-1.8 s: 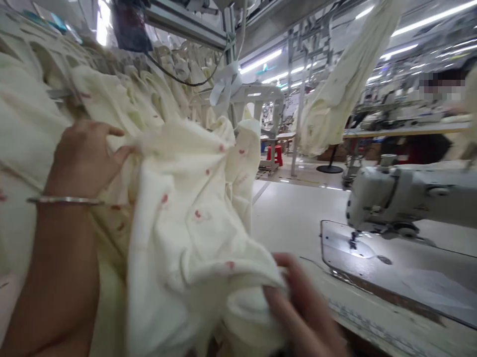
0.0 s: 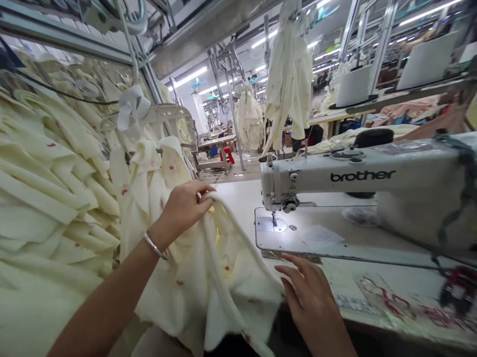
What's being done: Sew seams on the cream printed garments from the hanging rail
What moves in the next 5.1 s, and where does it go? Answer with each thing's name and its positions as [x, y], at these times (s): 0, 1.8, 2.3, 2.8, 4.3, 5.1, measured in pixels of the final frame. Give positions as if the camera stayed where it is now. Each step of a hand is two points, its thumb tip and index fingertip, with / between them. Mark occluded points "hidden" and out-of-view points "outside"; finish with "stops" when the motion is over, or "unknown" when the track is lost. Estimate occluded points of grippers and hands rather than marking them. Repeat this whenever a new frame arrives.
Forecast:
cream printed garment: [201, 263] [208, 224] [226, 229] [219, 222] [215, 217] hidden
left hand: [209, 197]/[216, 195] [280, 270]/[283, 266] [296, 265]/[300, 259] [279, 247]/[280, 241] [272, 222]/[268, 223] unknown
right hand: [286, 282]/[275, 274] [313, 273]/[308, 271] [335, 282]/[333, 281] [290, 243]/[292, 243] unknown

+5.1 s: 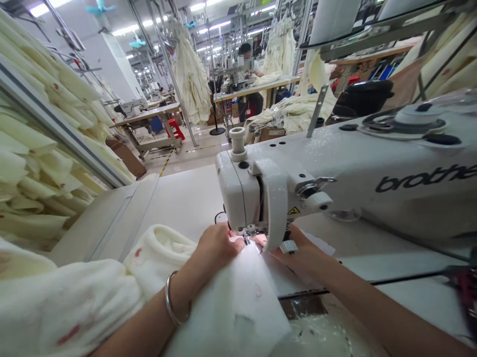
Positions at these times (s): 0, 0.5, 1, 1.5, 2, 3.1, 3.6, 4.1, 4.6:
cream printed garment: hidden hidden [123, 293] [128, 285] [134, 288] [116, 288] hidden hidden outside

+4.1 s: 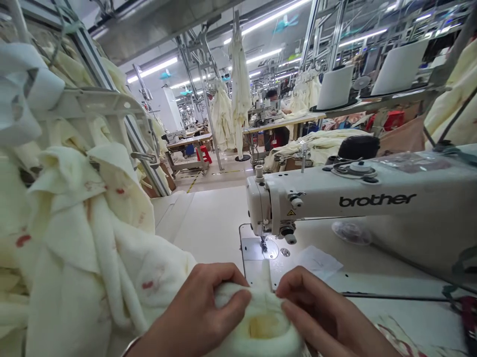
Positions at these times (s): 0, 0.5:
cream printed garment: [130, 268] [164, 266]
left hand: [245, 291]/[246, 297] [310, 315]/[302, 311]

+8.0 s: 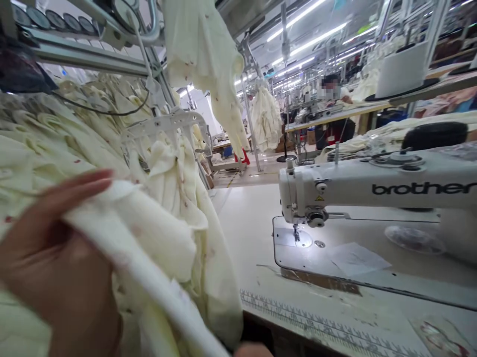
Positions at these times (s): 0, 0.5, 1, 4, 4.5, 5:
cream printed garment: hidden [197, 224] [219, 229] hidden [225, 229] [224, 227]

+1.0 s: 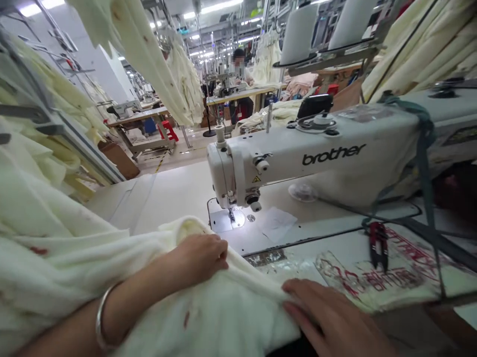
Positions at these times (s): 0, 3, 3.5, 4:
cream printed garment: [127, 263] hidden [145, 248] [142, 247]

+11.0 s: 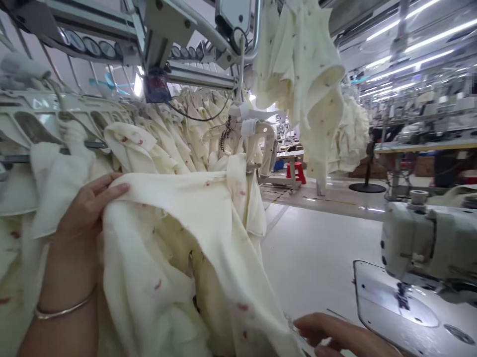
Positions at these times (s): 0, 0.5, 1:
cream printed garment: hidden [192, 266] [202, 280]

